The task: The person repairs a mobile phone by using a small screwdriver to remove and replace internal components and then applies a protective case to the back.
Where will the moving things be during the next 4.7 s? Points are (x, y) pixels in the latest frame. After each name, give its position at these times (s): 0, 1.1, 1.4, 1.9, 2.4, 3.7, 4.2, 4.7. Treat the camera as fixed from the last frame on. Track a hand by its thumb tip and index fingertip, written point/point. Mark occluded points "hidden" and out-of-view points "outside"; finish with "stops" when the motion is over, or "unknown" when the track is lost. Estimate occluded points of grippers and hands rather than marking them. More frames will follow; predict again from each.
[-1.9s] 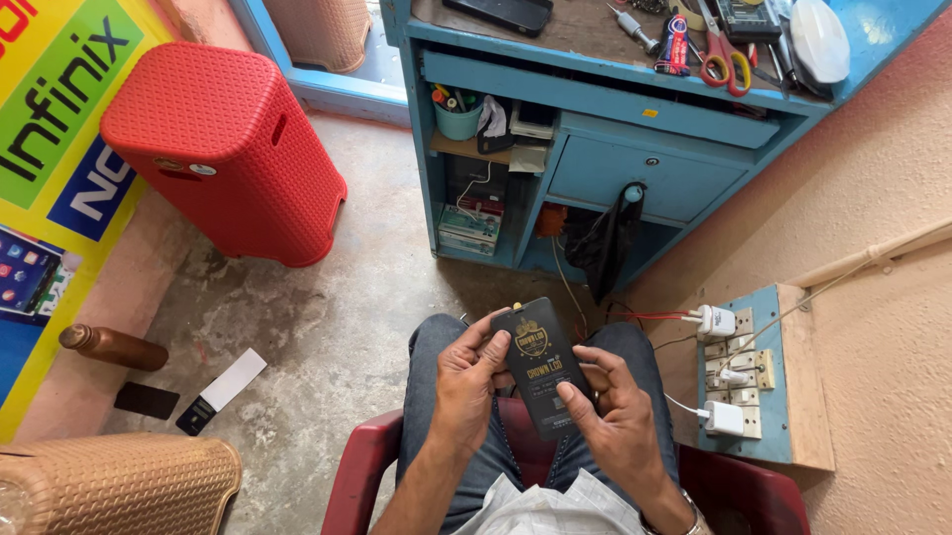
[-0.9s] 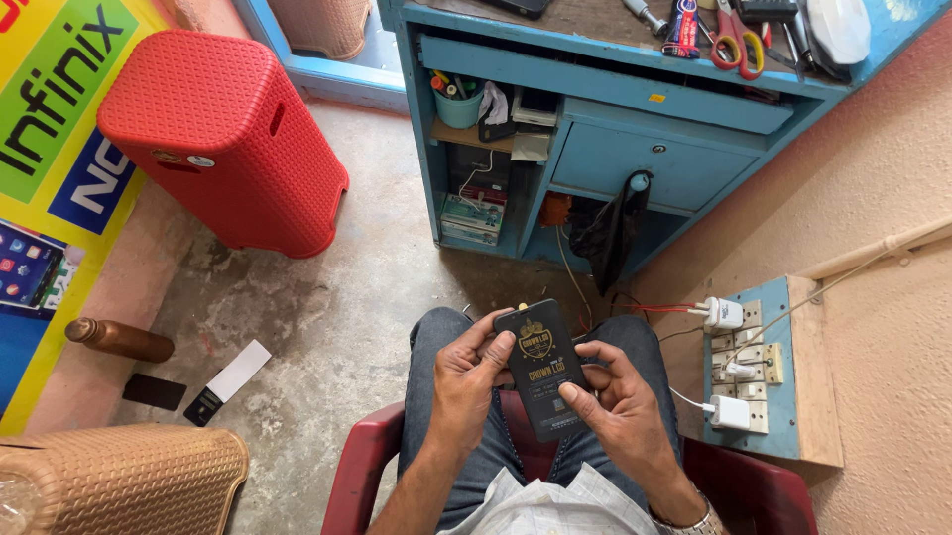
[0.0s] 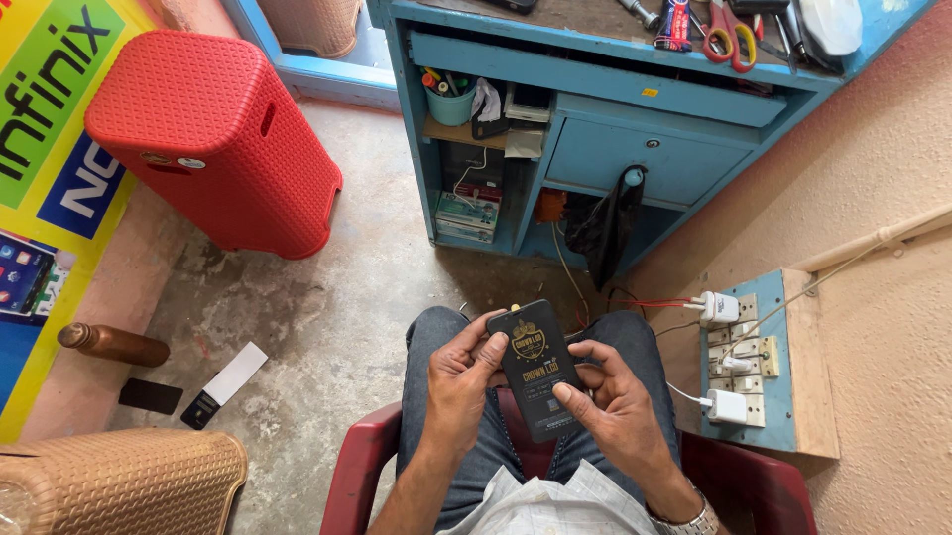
black phone with gold-printed screen film: (538, 370) (531, 358) (524, 352) (521, 343) (521, 337) (466, 318) (461, 336) (460, 335)
left hand: (501, 338)/(509, 312) (492, 326)/(501, 302) (487, 318)/(493, 295) (512, 323)/(478, 283) (509, 317)/(476, 270) (468, 313)/(462, 301) (467, 331)/(456, 320) (467, 332)/(455, 321)
right hand: (563, 392)/(567, 352) (563, 386)/(563, 347) (567, 390)/(548, 375) (570, 371)/(549, 363) (563, 373)/(548, 367) outside outside outside

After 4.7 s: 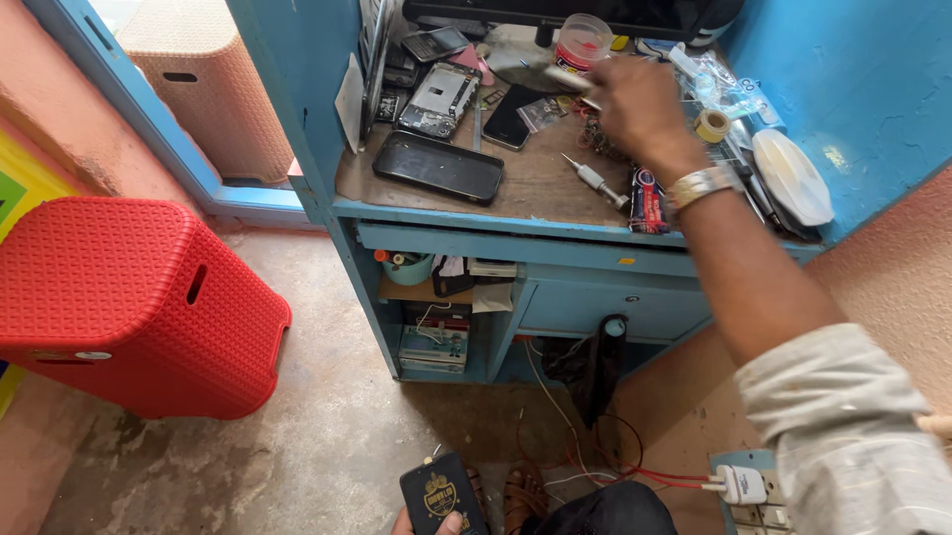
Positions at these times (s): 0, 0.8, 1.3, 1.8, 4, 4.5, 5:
black phone with gold-printed screen film: (445, 508) (451, 522) (451, 527) (446, 522) hidden hidden hidden
thin clear tape ring: (570, 79) hidden hidden (699, 69) hidden hidden hidden
right hand: (596, 91)/(594, 86) (717, 120)/(704, 108) (655, 155)/(655, 142) (714, 71)/(711, 74) (399, 382)/(399, 381) (415, 357)/(413, 354) (413, 362)/(405, 357)

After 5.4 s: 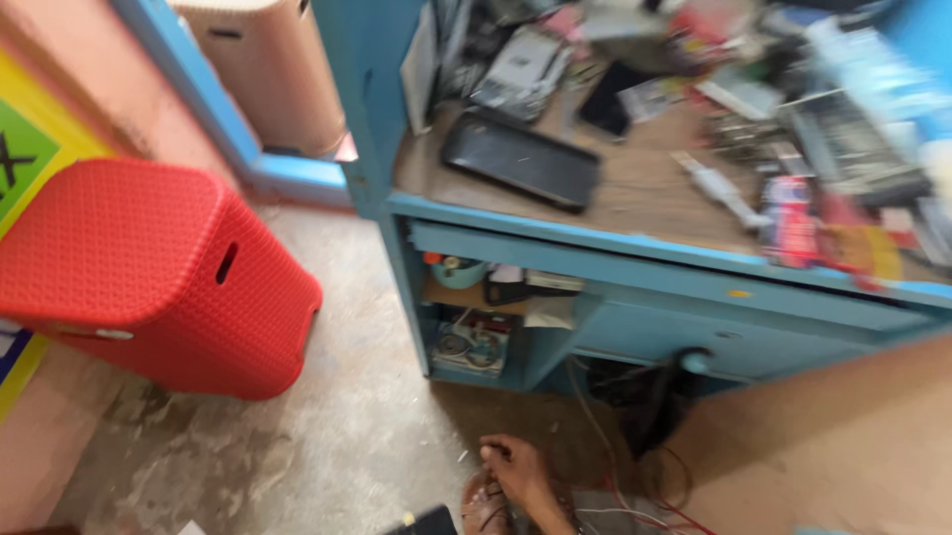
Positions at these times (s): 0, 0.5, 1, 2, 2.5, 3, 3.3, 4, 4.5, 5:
black phone with gold-printed screen film: (428, 526) (526, 502) (534, 486) (542, 489) stops
red and yellow rubber bands: hidden hidden hidden (703, 103) (695, 94) (686, 96) (681, 98) (679, 104) (672, 101) (665, 98)
left hand: (507, 505)/(497, 478) (532, 500)/(522, 472) (547, 496)/(545, 473) (551, 492)/(532, 461) (554, 498)/(538, 471) stops
right hand: (485, 449)/(483, 441) (790, 170)/(788, 154) (715, 152)/(689, 140) (704, 114)/(712, 104) (695, 93)/(702, 85) (700, 87)/(695, 88) (680, 103)/(680, 95) (691, 101)/(688, 97) (675, 111)/(676, 103) (668, 105)/(677, 105)

